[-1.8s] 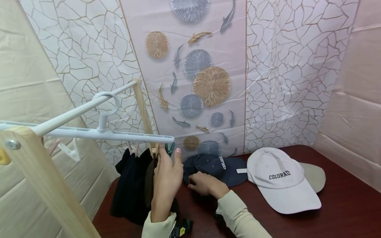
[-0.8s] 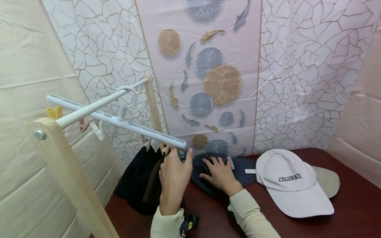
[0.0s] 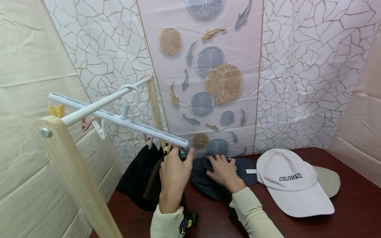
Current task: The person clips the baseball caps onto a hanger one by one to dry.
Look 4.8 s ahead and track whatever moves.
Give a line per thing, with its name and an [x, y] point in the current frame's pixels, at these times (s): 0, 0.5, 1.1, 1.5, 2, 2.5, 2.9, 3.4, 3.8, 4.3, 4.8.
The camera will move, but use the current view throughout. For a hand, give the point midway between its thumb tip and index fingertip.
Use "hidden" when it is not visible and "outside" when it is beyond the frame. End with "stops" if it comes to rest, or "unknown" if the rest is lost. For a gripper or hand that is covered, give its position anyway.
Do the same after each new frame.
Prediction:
pale blue clip hanger: [121, 122] [121, 121] [123, 122] [124, 122] [128, 120] [134, 119] [139, 119] [143, 119] [144, 120] [141, 123] [140, 124]
navy Colorado baseball cap: [208, 178] [208, 179] [209, 182] [210, 180] [212, 176] [211, 179] [212, 184] [216, 191] [219, 197] [211, 197] [210, 198]
left hand: [193, 147] [192, 146] [194, 148] [196, 148] [198, 150] [193, 150] [190, 148] [196, 144] [199, 146] [200, 148] [202, 152]
right hand: [210, 164] [208, 161] [212, 155] [217, 142] [218, 143] [215, 150] [213, 154] [211, 158] [209, 161] [205, 166] [205, 169]

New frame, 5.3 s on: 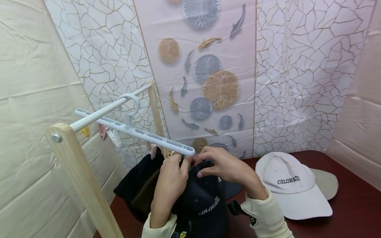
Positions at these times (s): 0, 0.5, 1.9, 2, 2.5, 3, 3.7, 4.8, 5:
pale blue clip hanger: [132, 132] [135, 130] [135, 127] [134, 128] [134, 128] [129, 127] [125, 129] [130, 129] [131, 130]
left hand: [194, 159] [198, 150] [197, 156] [195, 157] [196, 158] [198, 159] [195, 162] [199, 152] [201, 154]
right hand: [199, 171] [200, 170] [198, 166] [198, 165] [198, 161] [197, 163] [193, 168] [195, 154] [194, 154]

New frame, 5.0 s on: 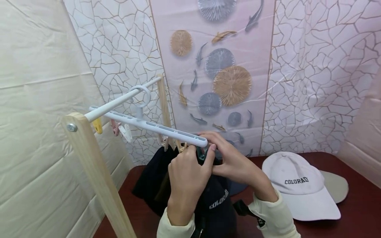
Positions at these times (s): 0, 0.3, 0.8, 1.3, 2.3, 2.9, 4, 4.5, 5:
navy Colorado baseball cap: [215, 200] [219, 208] [215, 209] [209, 203] [205, 191] [214, 186] [215, 184] stops
left hand: [210, 151] [211, 154] [203, 158] [191, 141] [160, 133] [165, 131] [138, 147] [135, 145] [134, 143]
right hand: [203, 151] [204, 153] [204, 146] [210, 135] [200, 142] [198, 138] [203, 140] [209, 136] [207, 138]

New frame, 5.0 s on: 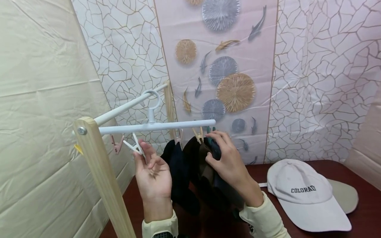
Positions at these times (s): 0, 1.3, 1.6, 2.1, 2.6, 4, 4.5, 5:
pale blue clip hanger: [151, 126] [153, 126] [163, 127] [170, 123] [170, 123] [162, 125] stops
navy Colorado baseball cap: [223, 184] [126, 168] stops
left hand: [139, 147] [170, 142] [174, 138] [189, 138] [190, 138] [186, 136] [188, 138] [188, 140]
right hand: [211, 143] [207, 145] [208, 141] [219, 132] [224, 129] [219, 136] [218, 136] [208, 154]

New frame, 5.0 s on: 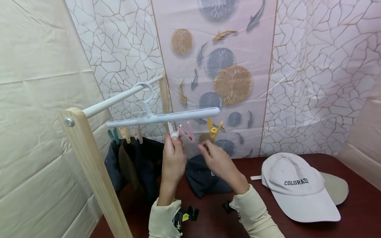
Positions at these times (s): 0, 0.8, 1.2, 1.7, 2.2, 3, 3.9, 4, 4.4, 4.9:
pale blue clip hanger: [160, 118] [160, 121] [159, 122] [156, 123] [152, 124] [154, 124] stops
navy Colorado baseball cap: [205, 177] [206, 176] [209, 186] [212, 194] [214, 199] [215, 201] [206, 182] [205, 179] [202, 176] [197, 182]
left hand: [183, 134] [179, 138] [176, 139] [177, 133] [177, 134] [179, 133] stops
right hand: [204, 148] [210, 170] [212, 168] [214, 173] [208, 174] [210, 172] [201, 155] [200, 153] [201, 142] [196, 146]

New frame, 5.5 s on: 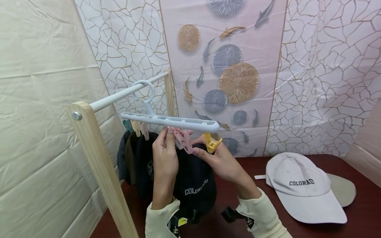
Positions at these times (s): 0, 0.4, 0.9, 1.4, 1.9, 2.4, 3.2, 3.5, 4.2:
pale blue clip hanger: [163, 121] [164, 122] [165, 122] [163, 121] [165, 121] [167, 120] [171, 115] [170, 119] [168, 117]
navy Colorado baseball cap: [195, 183] [192, 184] [191, 186] [191, 186] [188, 188] [189, 187] [198, 181] [158, 177] [162, 174]
left hand: [182, 129] [181, 130] [182, 129] [183, 131] [179, 131] [182, 128] [189, 131] [199, 132] [197, 128]
right hand: [194, 148] [191, 147] [192, 142] [192, 140] [188, 144] [191, 140] [197, 137] [197, 145] [196, 152]

